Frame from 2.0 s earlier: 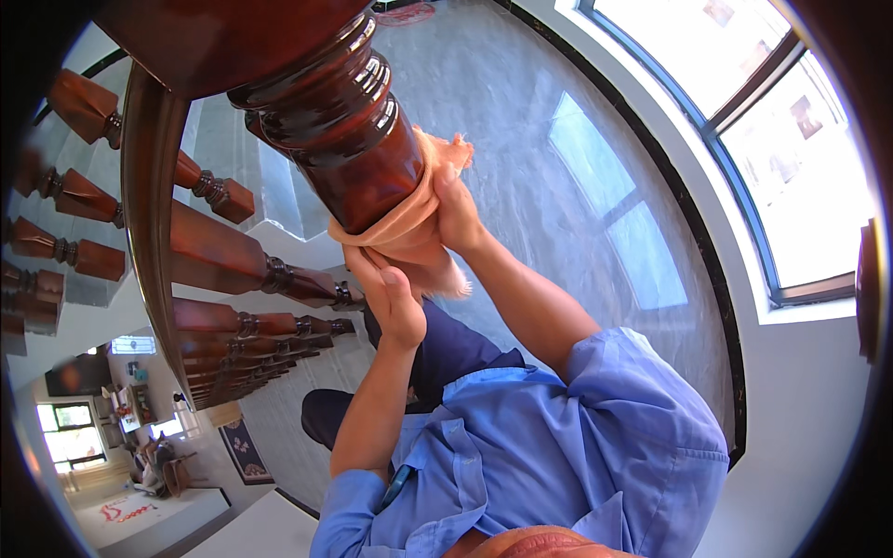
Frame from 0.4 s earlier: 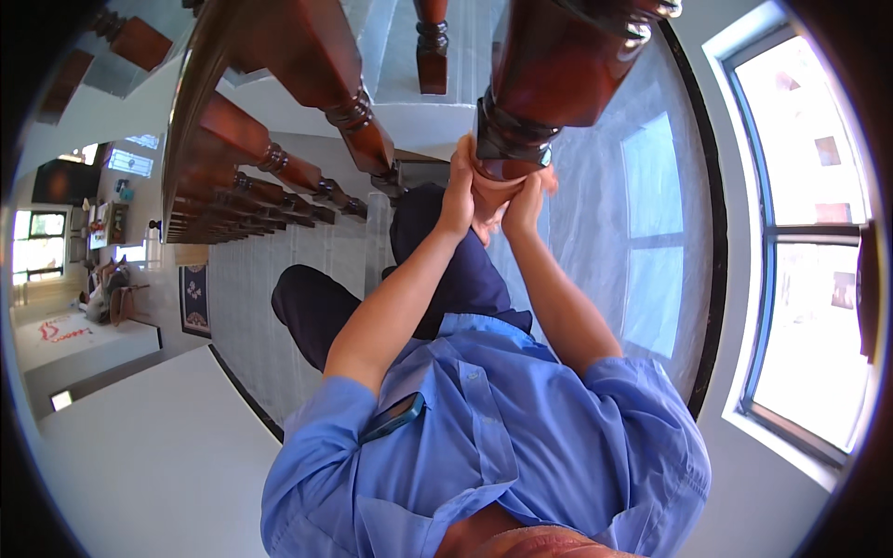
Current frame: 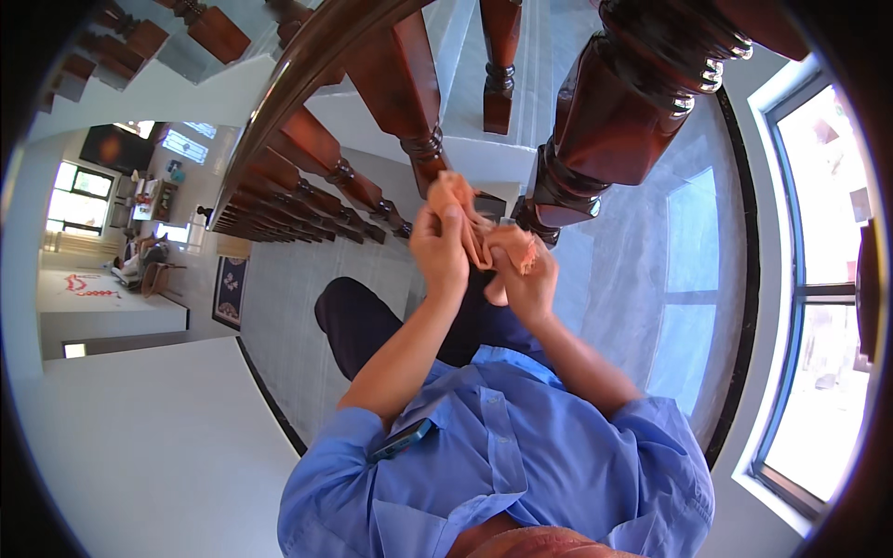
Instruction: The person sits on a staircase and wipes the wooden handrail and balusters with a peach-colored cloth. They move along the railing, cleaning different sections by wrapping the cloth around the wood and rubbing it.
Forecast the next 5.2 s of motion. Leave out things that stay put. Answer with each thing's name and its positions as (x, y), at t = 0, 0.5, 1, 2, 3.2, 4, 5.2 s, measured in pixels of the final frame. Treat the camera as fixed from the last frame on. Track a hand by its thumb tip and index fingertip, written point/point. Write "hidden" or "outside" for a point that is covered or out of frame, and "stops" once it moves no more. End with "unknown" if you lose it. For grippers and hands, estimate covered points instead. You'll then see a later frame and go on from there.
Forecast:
peach-colored cloth: (476, 230) outside outside (257, 154) (506, 40) (308, 146) (481, 68)
right hand: (504, 249)/(508, 241) outside unknown

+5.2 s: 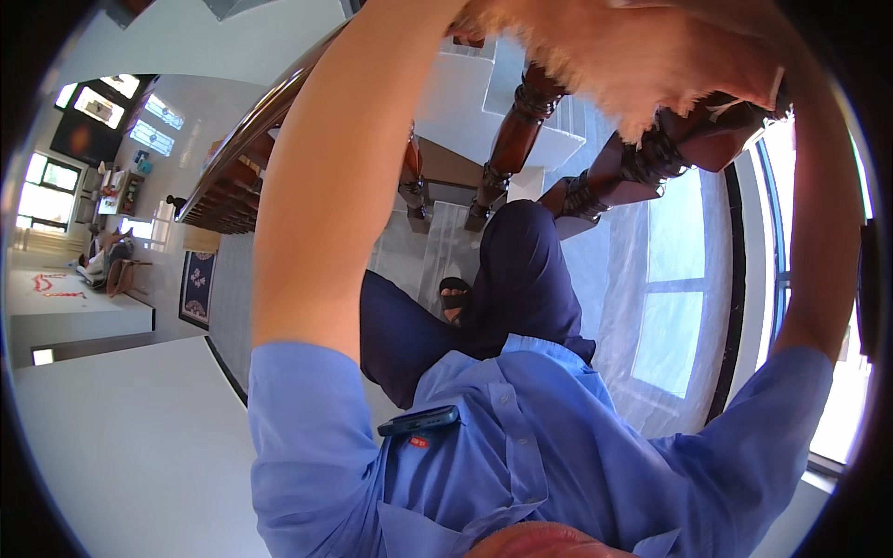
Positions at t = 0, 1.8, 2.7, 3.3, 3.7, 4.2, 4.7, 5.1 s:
peach-colored cloth: (635, 59) (639, 53) (414, 56) (589, 66) (571, 42) (548, 75) (517, 126) (510, 154)
left hand: outside outside (328, 39)/(331, 42) (558, 48)/(513, 4) (557, 51)/(520, 2) (542, 74)/(511, 37) (536, 136)/(508, 97) (479, 136)/(491, 120)

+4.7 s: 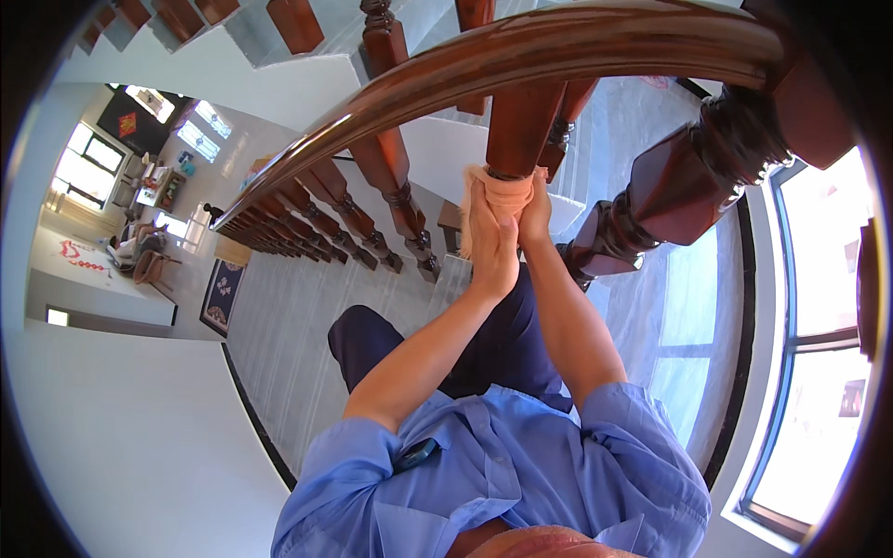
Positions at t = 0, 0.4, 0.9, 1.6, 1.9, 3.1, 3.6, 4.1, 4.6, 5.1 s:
peach-colored cloth: (504, 197) (501, 222) (495, 238) (393, 197) (404, 196) (414, 239) (503, 32) (597, 86) (367, 155) (302, 160)
left hand: (507, 213)/(493, 170) (471, 204)/(487, 188) (468, 224)/(473, 219) (387, 195)/(383, 181) (383, 188)/(383, 168) (371, 222)/(373, 223) (459, 5)/outside (573, 10)/(572, 19) (334, 97)/(346, 100) (301, 130)/(298, 132)
right hand: (528, 169)/(509, 158) (525, 207)/(511, 188) (521, 221)/(512, 215) (427, 149)/(405, 151) (433, 158)/(412, 158) (442, 222)/(441, 220) (511, 35)/(517, 4) outside (340, 119)/(359, 97) (306, 131)/(308, 115)

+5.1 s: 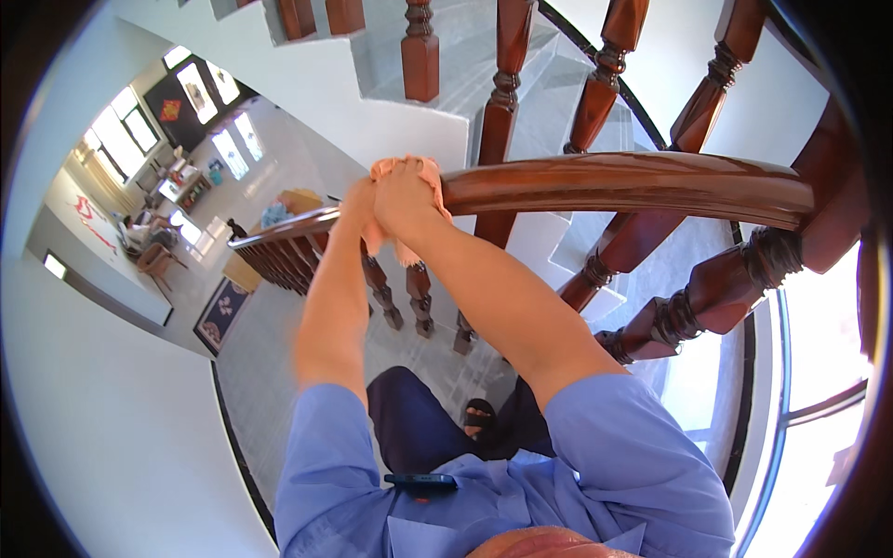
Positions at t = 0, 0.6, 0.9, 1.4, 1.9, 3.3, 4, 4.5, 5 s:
peach-colored cloth: (398, 202) (616, 216) (687, 222) (550, 221) (438, 230) (620, 225) (481, 227) (649, 220) (584, 224)
left hand: (402, 173)/(394, 173) (617, 140)/(609, 140) (715, 138)/(698, 135) (544, 143)/(540, 143) (437, 158)/(446, 160) (630, 139)/(616, 133) (473, 162)/(476, 155) (705, 133)/(695, 133) (595, 134)/(593, 138)
right hand: (416, 175)/(422, 161) (658, 137)/(675, 125) unknown

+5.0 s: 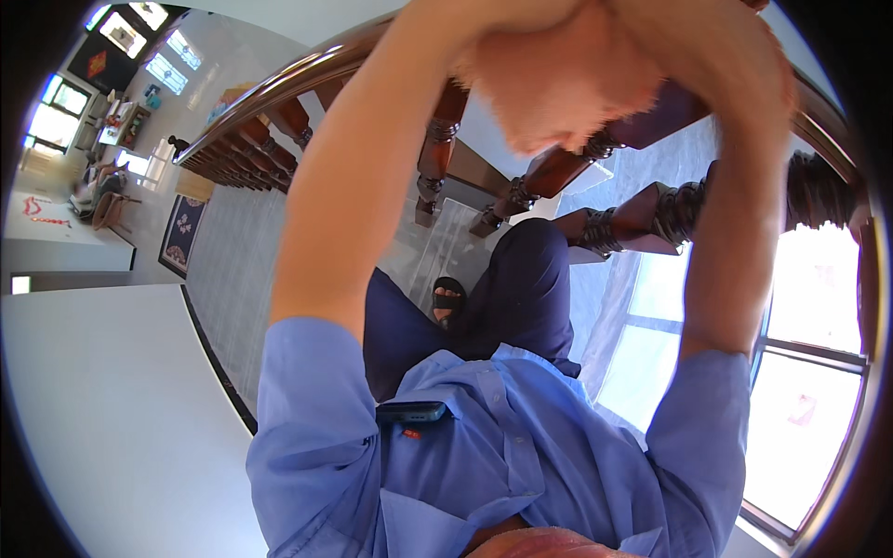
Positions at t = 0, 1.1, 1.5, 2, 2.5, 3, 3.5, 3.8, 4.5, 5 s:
peach-colored cloth: (565, 77) (366, 79) (577, 137) (635, 107) (646, 94) (546, 170) (661, 227) (663, 236) (658, 230) (660, 223)
left hand: outside (301, 49)/(307, 40) (515, 109)/(517, 85) (626, 135)/(611, 89) (632, 97)/(626, 64) (535, 173)/(529, 157) (660, 197)/(654, 169) (662, 221)/(656, 186) (649, 168)/(650, 167) (688, 237)/(674, 191)
right hand: outside (325, 65)/(338, 41) (571, 162)/(605, 148) (654, 118)/(672, 84) (662, 104)/(681, 62) (564, 176)/(572, 150) (670, 256)/(693, 252) (695, 230)/(705, 227) (692, 260)/(698, 232) (690, 218)/(683, 196)

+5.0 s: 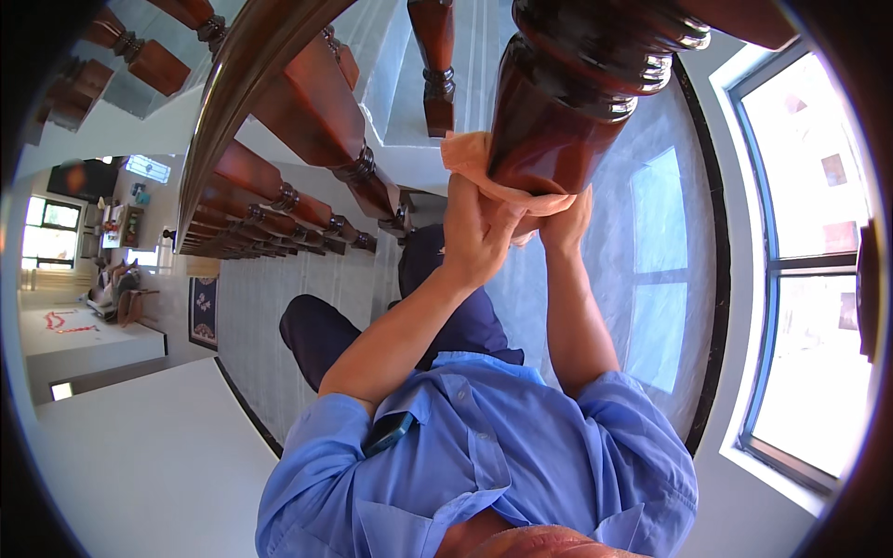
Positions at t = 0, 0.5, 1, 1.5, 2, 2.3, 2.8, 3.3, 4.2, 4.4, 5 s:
peach-colored cloth: (509, 191) (537, 157) (589, 32) (585, 97) (510, 192) (502, 222) (498, 227) (496, 238) (520, 210) (516, 204) (524, 196)
left hand: (518, 199)/(495, 152) (458, 105)/(470, 87) (646, 91)/outside outside (488, 178)/(494, 148) (477, 220)/(487, 209) (477, 217)/(477, 206) (469, 212)/(487, 199) (455, 121)/(477, 127) (478, 150)/(501, 112) (515, 182)/(496, 120)
right hand: (568, 165)/(557, 143) (636, 196)/(651, 164) (703, 38)/outside (685, 59)/(657, 5) (559, 201)/(589, 159) (536, 221)/(558, 187) (536, 210)/(537, 187) (535, 208)/(524, 195) (571, 205)/(573, 194) (577, 180)/(568, 159) (567, 186)/(563, 166)

